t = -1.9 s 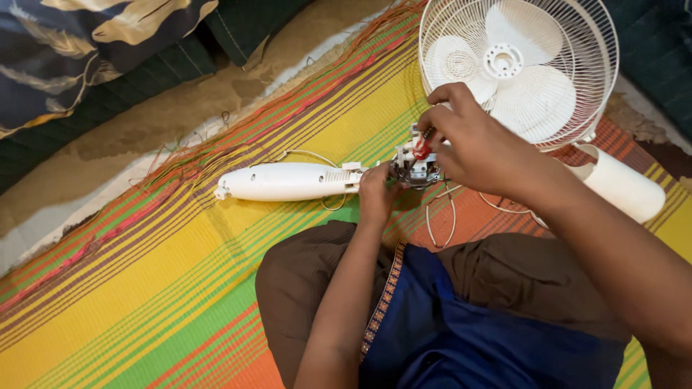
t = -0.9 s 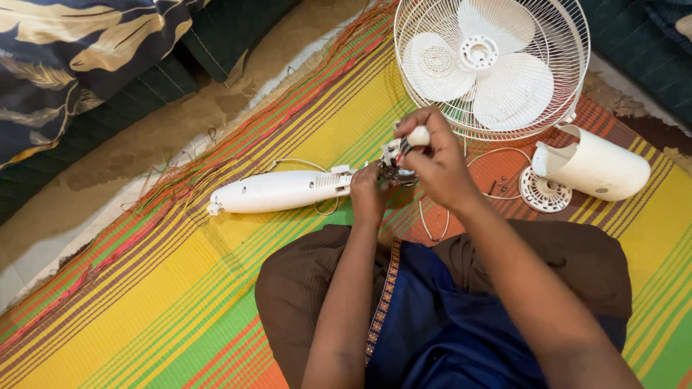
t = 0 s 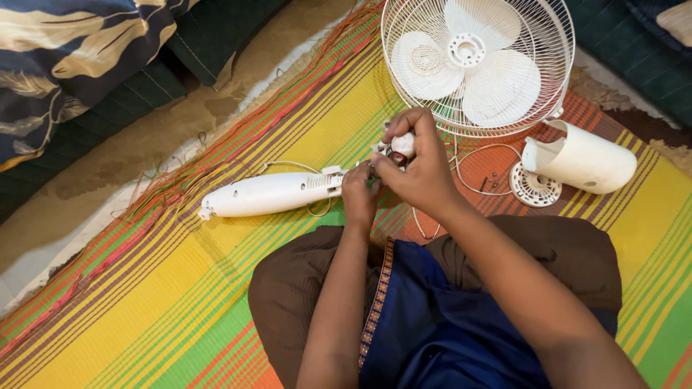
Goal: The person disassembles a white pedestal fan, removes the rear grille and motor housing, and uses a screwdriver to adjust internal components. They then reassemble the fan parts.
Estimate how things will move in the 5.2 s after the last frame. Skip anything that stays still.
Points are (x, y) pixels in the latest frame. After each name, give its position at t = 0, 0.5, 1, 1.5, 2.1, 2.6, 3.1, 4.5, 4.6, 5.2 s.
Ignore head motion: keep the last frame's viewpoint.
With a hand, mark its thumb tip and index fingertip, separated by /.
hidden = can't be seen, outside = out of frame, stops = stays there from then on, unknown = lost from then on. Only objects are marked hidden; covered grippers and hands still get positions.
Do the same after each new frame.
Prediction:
screwdriver with red and white handle: (402, 146) (398, 145) (406, 155) (387, 137) (390, 158) (407, 137) (470, 168) (424, 191) stops
left hand: (382, 180)/(373, 167) (378, 180)/(372, 163) (382, 183)/(376, 167) (384, 185)/(378, 170) (380, 180)/(374, 167) (384, 184)/(376, 173) (387, 183)/(378, 174) (380, 191)/(382, 182) stops
right hand: (376, 157)/(398, 131) (379, 165)/(391, 125) (376, 163)/(396, 133) (383, 150)/(384, 116) (364, 169)/(385, 144) (388, 153)/(395, 126) (440, 173)/(459, 162) (406, 187)/(412, 169) stops

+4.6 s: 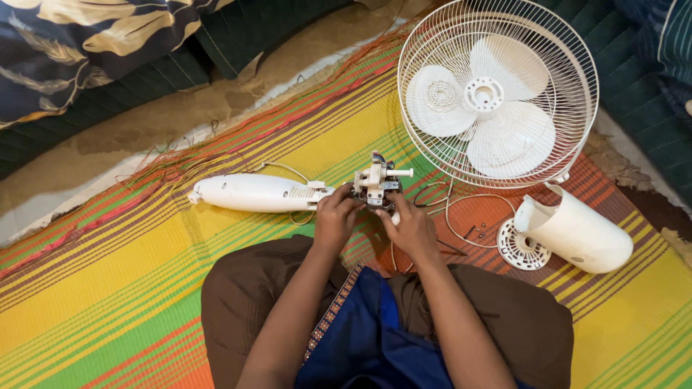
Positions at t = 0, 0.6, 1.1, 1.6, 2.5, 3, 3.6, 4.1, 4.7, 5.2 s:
left hand: (359, 208)/(359, 202) (361, 207)/(360, 199) (364, 205)/(356, 201) (362, 206)/(357, 202) (363, 208)/(356, 200) (362, 205)/(354, 200) (359, 215)/(356, 201) (360, 226)/(357, 200) stops

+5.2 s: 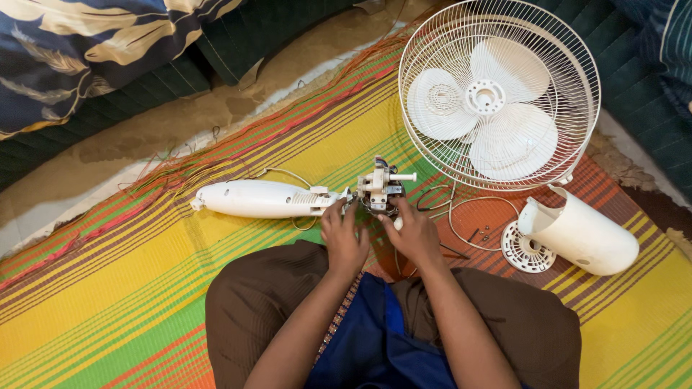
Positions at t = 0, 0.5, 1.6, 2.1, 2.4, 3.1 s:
left hand: (362, 230)/(356, 204) (363, 213)/(362, 205) stops

